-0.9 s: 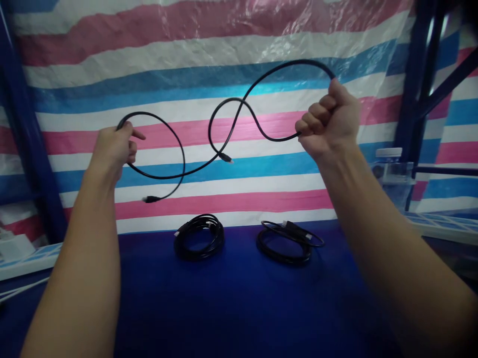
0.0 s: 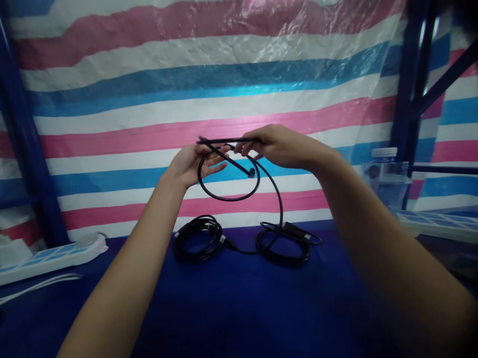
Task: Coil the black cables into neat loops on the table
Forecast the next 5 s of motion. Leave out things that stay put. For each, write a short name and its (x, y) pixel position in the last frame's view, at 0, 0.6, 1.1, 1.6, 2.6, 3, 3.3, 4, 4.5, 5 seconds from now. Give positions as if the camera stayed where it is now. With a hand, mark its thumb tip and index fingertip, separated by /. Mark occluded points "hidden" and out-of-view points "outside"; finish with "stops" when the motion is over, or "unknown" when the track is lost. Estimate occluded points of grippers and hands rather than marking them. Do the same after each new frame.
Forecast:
black cable: (235, 169) (229, 158) (243, 146) (247, 198) (260, 163) (259, 162) (253, 153) (229, 147) (229, 134) (215, 208)
left hand: (214, 150)/(224, 144) (212, 118)/(219, 112) (229, 140)/(232, 138) (222, 238)/(230, 227) (208, 223)/(202, 230) (201, 252)/(198, 244) (222, 227)/(226, 220) (212, 130)/(207, 150) (227, 137)/(218, 152) (193, 229)/(193, 231)
right hand: (251, 146)/(237, 151) (256, 122)/(250, 92) (265, 121)/(256, 123) (246, 170)/(239, 174) (275, 139)/(270, 140) (274, 137)/(270, 139) (276, 137)/(270, 134) (249, 137)/(247, 140) (248, 132)/(249, 130) (224, 194)/(221, 195)

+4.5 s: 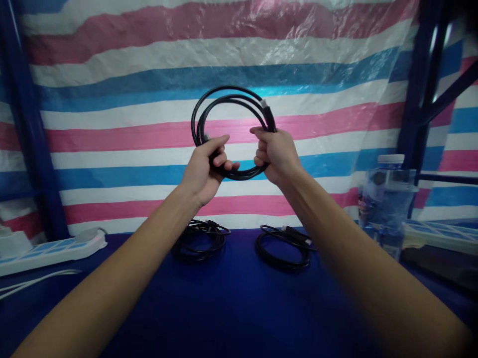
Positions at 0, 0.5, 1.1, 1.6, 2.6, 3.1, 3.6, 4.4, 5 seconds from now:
black cable: (233, 134) (216, 208) (196, 234) (188, 228) (214, 153) (209, 141) (208, 163) (215, 179) (207, 195)
left hand: (231, 137)/(221, 152) (193, 228)/(193, 230) (183, 214)/(190, 221) (183, 223)/(175, 224) (180, 137)/(188, 155) (182, 134)/(186, 147) (192, 135)/(193, 153) (206, 135)/(202, 153) (219, 151)/(215, 159)
right hand: (252, 133)/(253, 131) (226, 194)/(222, 196) (208, 216)/(212, 217) (209, 212)/(205, 212) (238, 142)/(236, 139) (232, 154)/(232, 146) (233, 161)/(229, 150) (229, 158)/(219, 147) (216, 175)/(215, 172)

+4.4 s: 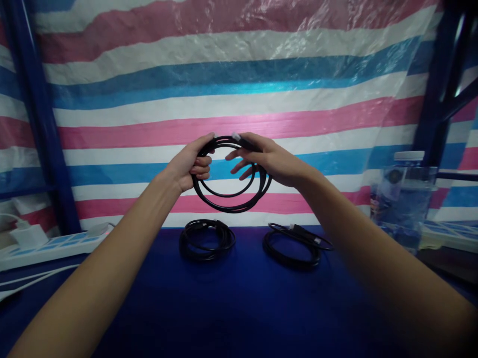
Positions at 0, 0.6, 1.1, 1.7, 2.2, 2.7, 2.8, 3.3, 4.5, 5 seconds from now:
black cable: (232, 174) (226, 190) (241, 148) (236, 155) (220, 183) (206, 234) stops
black cable: (294, 247) (294, 247) (294, 247) (294, 247) (294, 247) (294, 247) (294, 247) (294, 247) (217, 131) (231, 161)
left hand: (216, 132)/(213, 149) (231, 147)/(226, 155) (213, 117)/(224, 127) (226, 111)/(235, 128) (219, 164)/(214, 166) (196, 237)/(194, 230) (197, 236)/(196, 228) (201, 208)/(194, 210) (229, 88)/(242, 105) unknown
right hand: (240, 154)/(230, 144) (227, 172)/(225, 169) (263, 139)/(262, 139) (248, 152)/(242, 151) (231, 172)/(225, 172) (216, 231)/(220, 226) (216, 234)/(223, 227) (246, 221)/(255, 222) (226, 117)/(223, 127) (298, 114)/(298, 123)

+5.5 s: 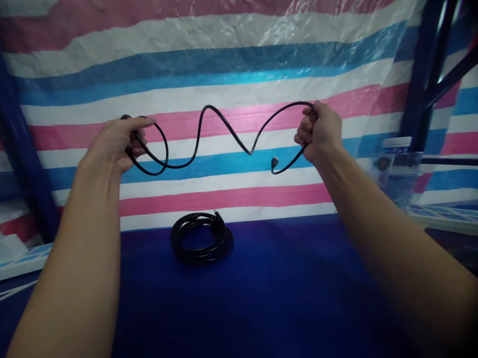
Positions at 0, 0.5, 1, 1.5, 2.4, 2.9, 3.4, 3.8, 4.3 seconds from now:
black cable: (220, 139) (213, 136) (211, 139) (217, 150) (217, 162) (210, 156) (229, 156) (203, 151) (205, 122)
left hand: (155, 122)/(140, 128) (95, 84)/(113, 105) (88, 71)/(113, 93) (96, 61)/(134, 92) (210, 126)/(210, 134) (225, 138)/(225, 113) (220, 133)/(224, 115) (208, 122)/(207, 117) (209, 84)/(217, 66)
right hand: (313, 105)/(308, 112) (315, 96)/(305, 110) (302, 101)/(298, 113) (287, 119)/(282, 130) (236, 107)/(251, 139) (220, 143)/(222, 151) (229, 123)/(233, 136) (212, 173)/(211, 150) (228, 179)/(231, 152)

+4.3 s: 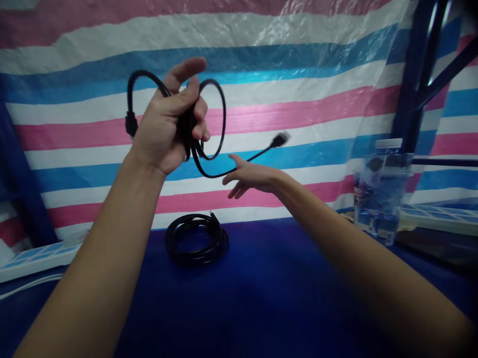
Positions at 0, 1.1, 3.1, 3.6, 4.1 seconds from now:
black cable: (196, 124) (210, 174) (204, 173) (192, 174) (204, 195)
left hand: (199, 84)/(207, 66) (207, 162)/(208, 153) unknown
right hand: (222, 180)/(226, 153) (232, 172)/(209, 165) (158, 142)/(164, 177) (178, 227)/(180, 228) (208, 229)/(209, 233)

